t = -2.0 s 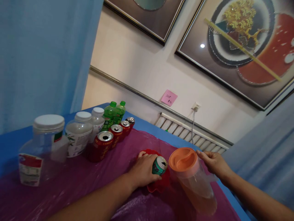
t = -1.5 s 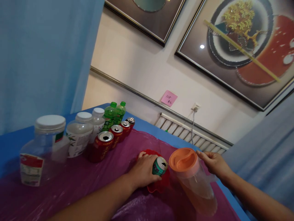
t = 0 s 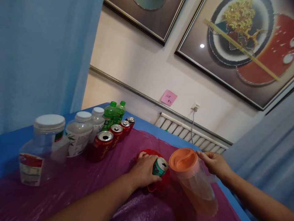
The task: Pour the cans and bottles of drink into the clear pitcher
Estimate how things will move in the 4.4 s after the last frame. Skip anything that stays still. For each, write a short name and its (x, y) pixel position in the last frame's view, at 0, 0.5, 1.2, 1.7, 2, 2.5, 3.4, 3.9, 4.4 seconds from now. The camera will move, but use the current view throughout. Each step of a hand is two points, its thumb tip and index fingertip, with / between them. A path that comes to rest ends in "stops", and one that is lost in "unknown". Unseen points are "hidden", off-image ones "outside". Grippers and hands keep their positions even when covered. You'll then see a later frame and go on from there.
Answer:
green drink can: (159, 168) (159, 168) (159, 168) (159, 168) (159, 169) (159, 169) (159, 167) (158, 162) (157, 161)
clear pitcher with orange lid: (193, 181) (193, 182) (193, 182) (193, 183) (193, 183) (192, 183) (189, 177) (188, 163) (191, 165)
left hand: (161, 183)/(161, 165) (161, 182)/(162, 165) (161, 183)/(162, 166) (161, 183)/(162, 166) (161, 183)/(162, 166) (162, 184)/(162, 165) (162, 182)/(162, 163) (158, 172)/(162, 156) (156, 169)/(159, 153)
right hand: (195, 151)/(208, 163) (195, 151)/(208, 163) (195, 152)/(208, 163) (195, 152)/(208, 164) (195, 152)/(207, 163) (194, 152)/(207, 163) (198, 151)/(208, 165) (208, 154)/(209, 166) (218, 169)/(213, 172)

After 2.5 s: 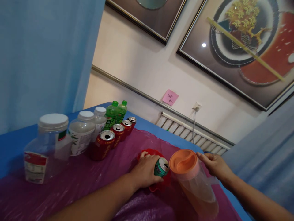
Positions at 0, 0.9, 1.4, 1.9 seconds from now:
green drink can: (160, 168) (161, 166) (159, 162) (158, 160)
clear pitcher with orange lid: (194, 183) (190, 177) (189, 163) (192, 165)
left hand: (163, 183)/(163, 165) (163, 181)/(164, 163) (159, 172)/(163, 156) (157, 169)/(160, 152)
right hand: (196, 152)/(209, 164) (200, 151)/(210, 165) (210, 154)/(211, 166) (220, 169)/(215, 172)

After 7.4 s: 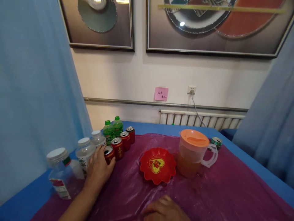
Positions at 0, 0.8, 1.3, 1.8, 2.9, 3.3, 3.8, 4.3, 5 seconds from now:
clear pitcher with orange lid: (192, 153) (192, 153) (192, 153) (192, 153) (193, 154) (190, 157) stops
red can with gold lettering: (109, 155) (168, 161) (170, 163) (158, 152) (159, 155) (159, 156) stops
left hand: (113, 155)/(106, 146) (169, 168)/(164, 144) (167, 174)/(173, 153) (159, 158)/(156, 145) (158, 164)/(158, 146) (158, 167)/(159, 149) (159, 169)/(160, 151) (160, 170)/(161, 152) (160, 170)/(162, 153)

